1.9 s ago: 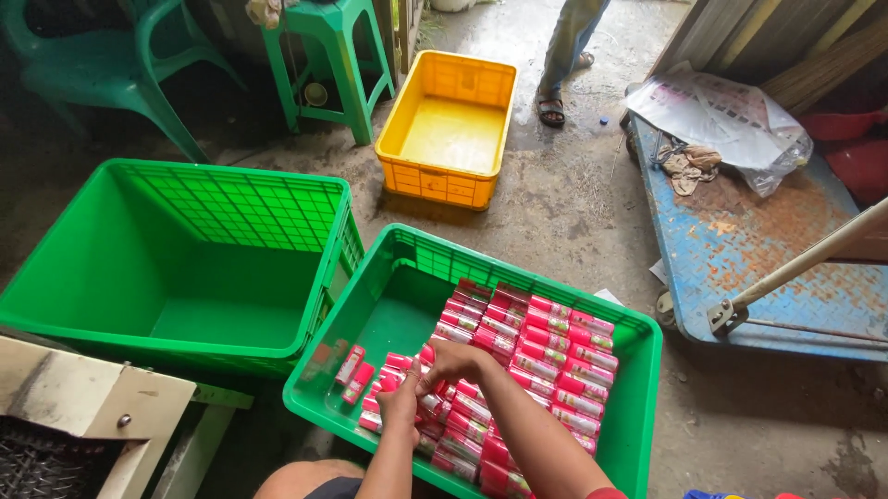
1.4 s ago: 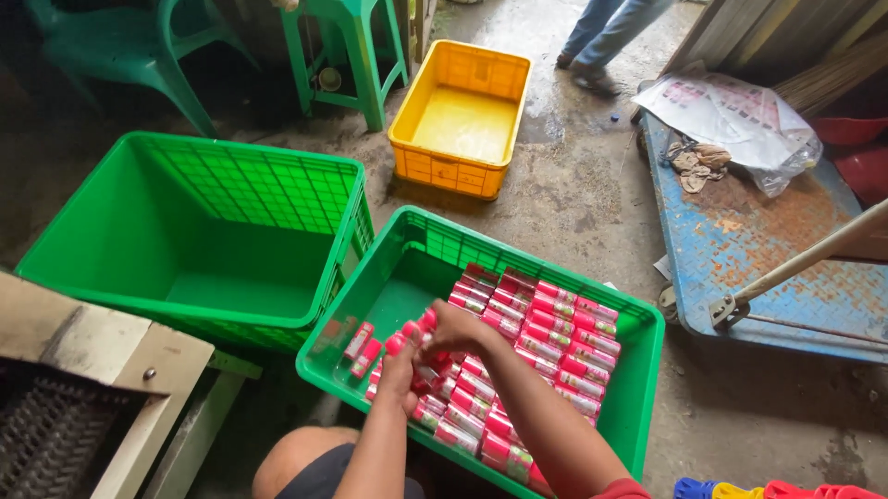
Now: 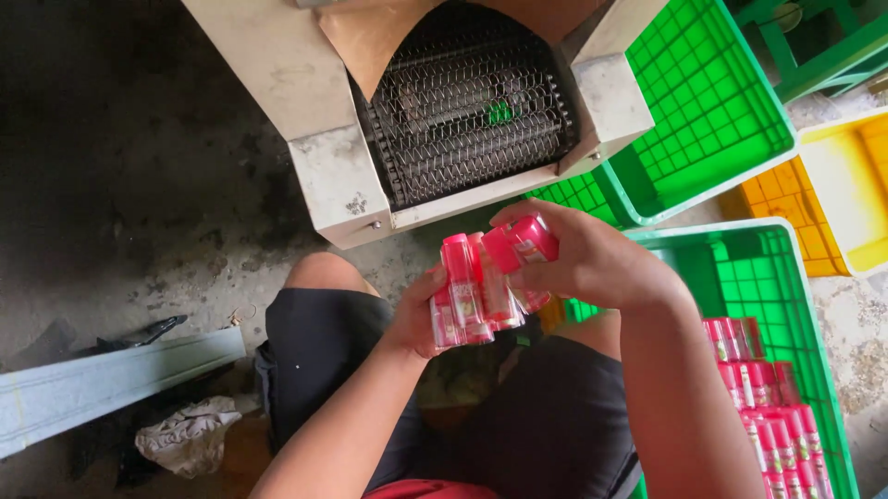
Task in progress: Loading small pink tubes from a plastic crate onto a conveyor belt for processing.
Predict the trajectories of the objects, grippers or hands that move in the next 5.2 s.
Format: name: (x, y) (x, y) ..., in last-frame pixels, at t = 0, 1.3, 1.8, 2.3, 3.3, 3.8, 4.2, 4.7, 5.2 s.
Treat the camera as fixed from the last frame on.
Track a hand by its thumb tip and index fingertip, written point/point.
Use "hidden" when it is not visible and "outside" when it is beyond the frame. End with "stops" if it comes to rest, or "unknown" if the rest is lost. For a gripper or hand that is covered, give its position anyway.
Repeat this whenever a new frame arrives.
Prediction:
bunch of pink tubes: (472, 291) (443, 284) (444, 266) (458, 265) (485, 289) (485, 289) (481, 281) (462, 258) (477, 294)
pink tube: (536, 238) (442, 17) hidden hidden hidden hidden hidden hidden hidden
pink tube: (505, 252) (460, 115) (443, 77) (443, 77) hidden hidden hidden hidden hidden
pink tube: hidden hidden hidden hidden (434, 93) (424, 11) (424, 11) hidden hidden
pink tube: hidden hidden hidden hidden hidden (456, 86) (449, 71) (429, 0) (429, 0)
left hand: (438, 271)/(475, 235) (410, 268)/(452, 237) (405, 247)/(452, 222) (455, 237)/(461, 208) (479, 266)/(496, 232) (479, 261)/(497, 234) (472, 257)/(489, 224) (442, 238)/(460, 213) (481, 281)/(481, 243)
right hand: (517, 279)/(500, 222) (486, 134)/(479, 102) (468, 162)/(472, 125) (478, 252)/(469, 196) (477, 130)/(422, 74) (501, 150)/(489, 91) (469, 142)/(468, 112) (468, 290)/(464, 209) (476, 202)/(461, 132)

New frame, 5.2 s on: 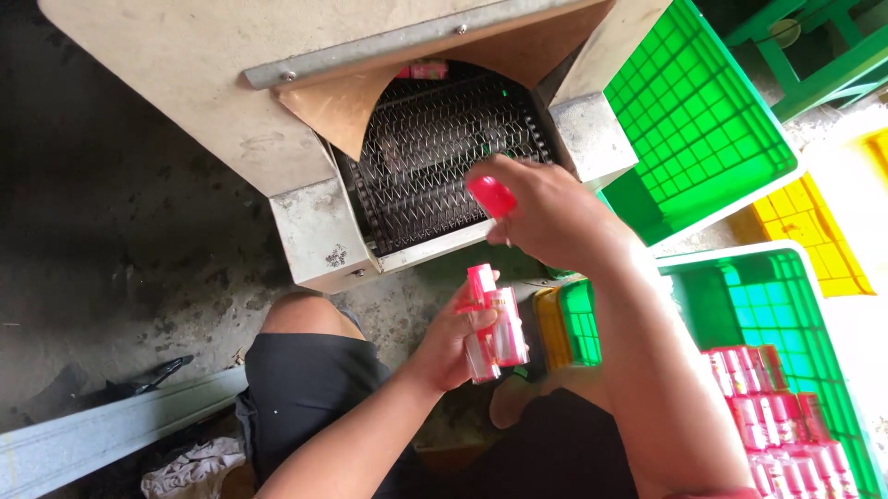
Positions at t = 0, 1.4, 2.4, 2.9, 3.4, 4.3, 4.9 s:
bunch of pink tubes: (491, 327) (474, 323) (468, 331) hidden hidden hidden hidden
pink tube: (491, 197) (428, 90) hidden hidden hidden hidden hidden
pink tube: hidden (473, 183) (436, 91) hidden hidden hidden hidden
pink tube: hidden hidden hidden (467, 173) (450, 129) hidden hidden
pink tube: hidden hidden hidden (481, 332) (475, 299) (463, 163) hidden
left hand: (494, 316)/(493, 275) (470, 307)/(476, 276) (473, 290)/(475, 273) (478, 310)/(467, 289) (468, 291)/(454, 274) (492, 296)/(479, 273) (652, 350)/(653, 321)
right hand: (488, 242)/(471, 174) (489, 205)/(460, 153) (479, 314)/(463, 274) (482, 208)/(455, 147) (483, 246)/(486, 216) (488, 170)/(482, 146) (710, 334)/(705, 304)

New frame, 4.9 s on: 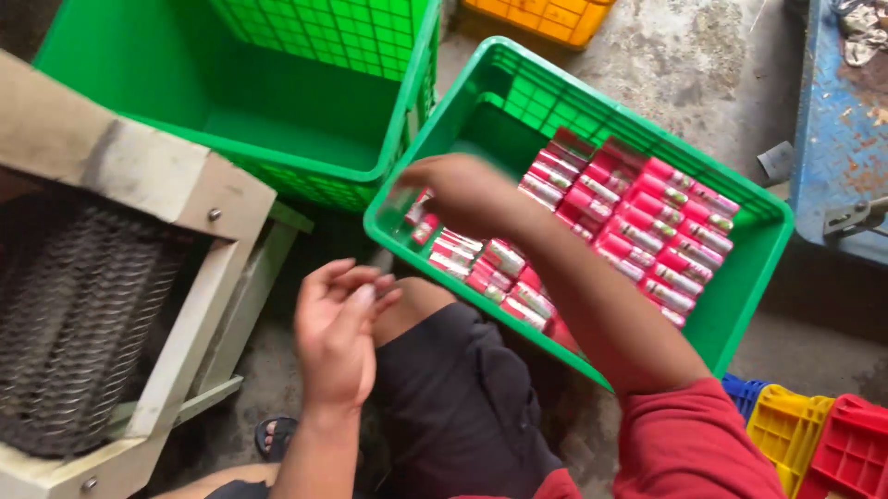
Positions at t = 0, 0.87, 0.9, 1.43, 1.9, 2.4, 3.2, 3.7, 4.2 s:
bunch of pink tubes: hidden (516, 209) (516, 210) (509, 214) (517, 206) (514, 179) (236, 384) (99, 479) (123, 456)
pink tube: hidden hidden hidden hidden hidden hidden (205, 346) outside outside
left hand: (365, 292)/(350, 263) (525, 228)/(480, 255) (523, 228)/(480, 254) (514, 221)/(502, 238) (526, 216)/(521, 216) (505, 185)/(504, 170) (202, 402)/(225, 347) outside/(81, 436) (72, 498)/(121, 400)
right hand: (429, 210)/(401, 189) (515, 216)/(534, 175) (514, 218)/(534, 175) (518, 233)/(527, 192) (528, 227)/(528, 201) (514, 203)/(527, 141) (231, 406)/(224, 323) (52, 394)/outside outside

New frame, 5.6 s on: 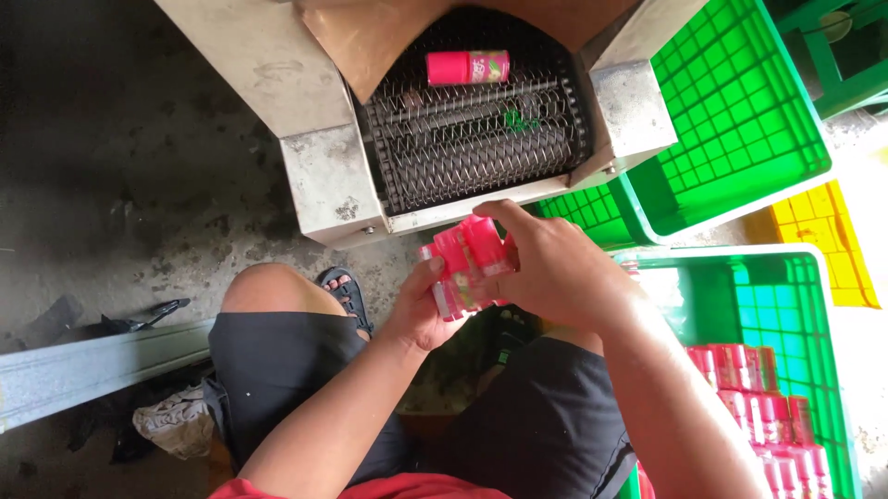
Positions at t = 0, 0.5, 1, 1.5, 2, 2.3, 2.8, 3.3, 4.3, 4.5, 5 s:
bunch of pink tubes: (469, 266) (462, 274) (455, 273) (453, 267) (454, 277) (454, 281) (455, 278) (459, 277) (464, 269) (458, 277) (460, 269)
pink tube: (486, 244) (482, 178) (458, 123) (454, 49) (454, 49) hidden hidden hidden hidden hidden hidden
pink tube: hidden hidden hidden hidden (484, 239) (509, 188) (477, 94) (483, 35) hidden hidden hidden
pink tube: hidden hidden hidden hidden hidden (488, 196) (471, 168) (453, 139) (444, 46) (444, 46) hidden
pink tube: hidden hidden hidden hidden hidden hidden hidden hidden (481, 254) (497, 219) (483, 98)
left hand: (437, 261)/(469, 242) (429, 270)/(471, 244) (422, 272)/(473, 242) (441, 266)/(463, 226) (462, 266)/(465, 233) (458, 262)/(464, 233) (438, 268)/(462, 230) (440, 264)/(466, 242) (461, 246)/(467, 236) (459, 251)/(465, 250) (450, 262)/(455, 259)
right hand: (479, 295)/(482, 211) (491, 205)/(481, 127) (503, 115)/(498, 98) (450, 304)/(468, 200) (483, 277)/(479, 219) (508, 223)/(494, 164) (503, 114)/(475, 54) (478, 153)/(460, 125) (486, 284)/(482, 215) (505, 247)/(505, 171) (510, 152)/(493, 103)

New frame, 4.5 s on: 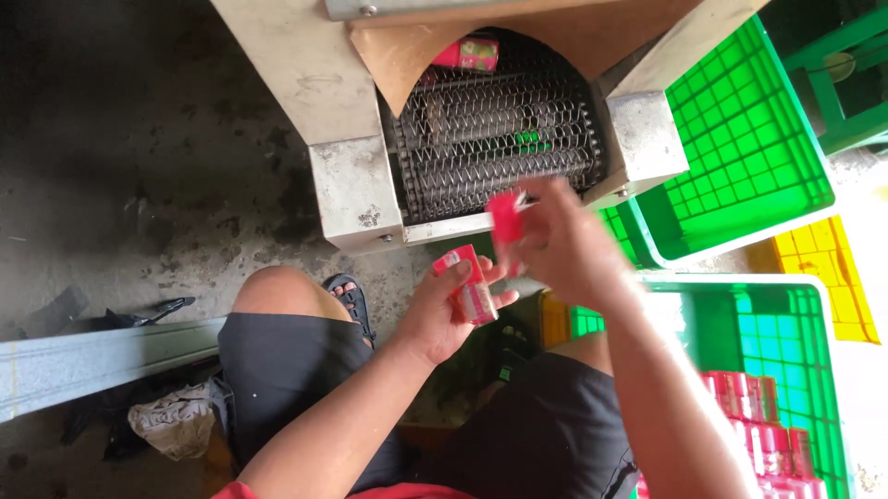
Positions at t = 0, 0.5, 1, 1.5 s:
pink tube: (508, 230) (498, 113) (497, 70) hidden
pink tube: hidden hidden (506, 230) (487, 125)
left hand: (468, 261)/(473, 260) (457, 270)/(462, 268) (475, 264)/(475, 243) (475, 279)/(466, 248)
right hand: (513, 258)/(515, 184) (521, 166)/(507, 119) (500, 253)/(492, 207) (507, 181)/(500, 122)

